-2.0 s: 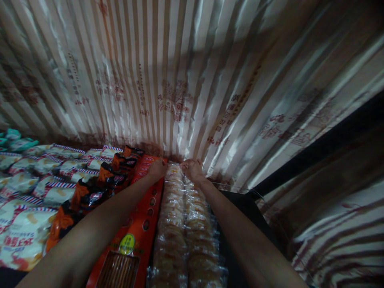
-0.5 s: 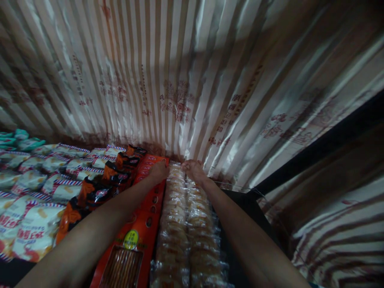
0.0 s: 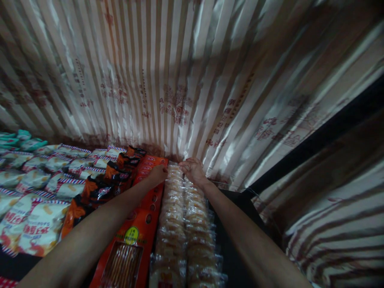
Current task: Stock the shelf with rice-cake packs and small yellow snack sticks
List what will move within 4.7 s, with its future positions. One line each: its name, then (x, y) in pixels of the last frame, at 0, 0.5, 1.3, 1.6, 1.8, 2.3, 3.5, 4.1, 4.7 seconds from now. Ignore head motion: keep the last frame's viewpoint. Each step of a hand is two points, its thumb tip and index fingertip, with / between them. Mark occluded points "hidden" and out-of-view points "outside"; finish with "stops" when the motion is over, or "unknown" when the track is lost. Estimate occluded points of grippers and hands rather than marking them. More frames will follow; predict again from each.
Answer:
left hand: (165, 174)/(168, 176) (164, 173)/(166, 173) (165, 179)/(167, 179) (164, 178)/(165, 179) (167, 183)/(166, 189) (167, 187)/(169, 187) (169, 190)/(167, 192) (165, 189)/(168, 189) (168, 188)/(170, 187)
right hand: (181, 167)/(179, 167) (183, 175)/(180, 176) (181, 182)/(183, 182) (183, 181)/(182, 184) (183, 181)/(182, 184) (184, 181)/(182, 180) (182, 183)/(181, 184) (181, 184)/(180, 181) (178, 193)/(181, 191)

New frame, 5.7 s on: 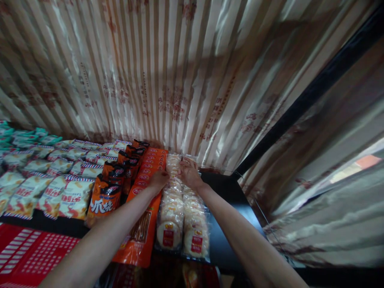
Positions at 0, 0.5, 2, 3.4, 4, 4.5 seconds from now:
left hand: (168, 178)/(170, 178) (167, 177)/(168, 178) (166, 180)/(166, 181) (167, 188)/(165, 189) (165, 186)/(165, 188) (165, 184)/(164, 186)
right hand: (178, 175)/(179, 175) (179, 178)/(180, 178) (177, 187)/(177, 180) (179, 186)/(179, 184) (177, 185)/(178, 182) (177, 188)/(178, 188)

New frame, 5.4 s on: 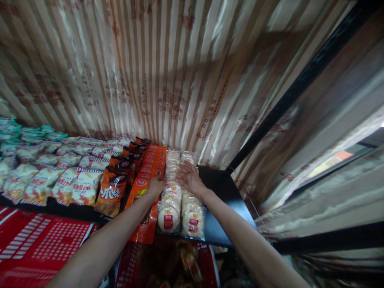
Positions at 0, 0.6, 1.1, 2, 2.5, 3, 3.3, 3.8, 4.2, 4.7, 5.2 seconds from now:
left hand: (168, 181)/(167, 183) (164, 182)/(165, 179) (165, 189)/(166, 191) (162, 195)/(159, 191) (164, 211)/(161, 198) (164, 198)/(163, 199) (162, 195)/(163, 197) (162, 194)/(164, 196) (160, 201)/(160, 200) (177, 232)/(168, 211) (169, 224)/(167, 207)
right hand: (177, 181)/(178, 180) (177, 185)/(178, 185) (178, 184)/(178, 185) (179, 185)/(177, 185) (179, 184)/(177, 185) (179, 185)/(177, 183) (177, 189)/(178, 187) (180, 194)/(180, 195) stops

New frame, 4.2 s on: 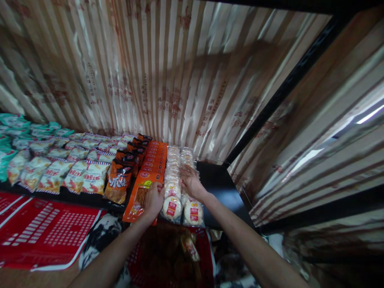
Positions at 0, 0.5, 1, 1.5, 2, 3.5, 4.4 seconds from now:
clear-wrapped round rice-cake pack: (172, 207) (173, 208) (172, 202) (173, 199) (174, 198) hidden (170, 205)
left hand: (163, 189)/(164, 189) (178, 215)/(170, 198) (172, 210)/(170, 195) (171, 208)/(170, 192) (172, 204)/(170, 191) (183, 180)/(187, 173) (185, 149)/(186, 147)
right hand: (181, 182)/(180, 184) (181, 182)/(180, 184) (181, 182)/(180, 184) (181, 181)/(180, 183) (182, 181)/(180, 182) (207, 167)/(203, 167) (198, 152)/(196, 151)

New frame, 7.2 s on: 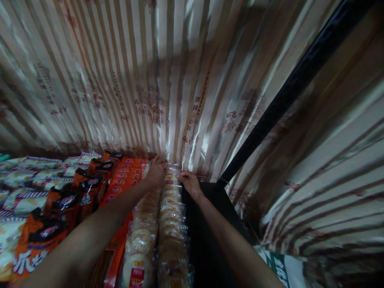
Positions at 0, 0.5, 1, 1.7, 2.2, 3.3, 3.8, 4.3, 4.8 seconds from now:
left hand: (165, 170)/(167, 171) (165, 171)/(167, 172) (165, 171)/(167, 173) (166, 177)/(169, 178) (166, 179)/(168, 178) (164, 179)/(167, 179) (165, 181)/(167, 178) (165, 181)/(166, 179) (168, 189)/(170, 182)
right hand: (177, 175)/(179, 178) (179, 181)/(180, 186) (178, 179)/(179, 182) (180, 183)/(181, 186) (179, 186)/(181, 188) (178, 185)/(180, 185) (180, 188)/(182, 191) (178, 191)/(179, 194) (179, 191)/(179, 194)

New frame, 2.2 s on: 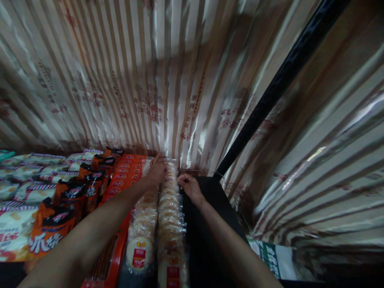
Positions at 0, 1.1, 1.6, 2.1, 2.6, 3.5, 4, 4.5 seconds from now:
left hand: (165, 173)/(167, 173) (164, 173)/(166, 173) (164, 175)/(166, 172) (164, 175)/(165, 173) (167, 181)/(168, 176) (162, 180)/(166, 180) (163, 179)/(165, 180) (166, 186)/(165, 185)
right hand: (177, 178)/(179, 181) (176, 178)/(178, 178) (178, 180)/(180, 184) (176, 183)/(177, 186) (177, 184)/(177, 186) (177, 189)/(179, 191) stops

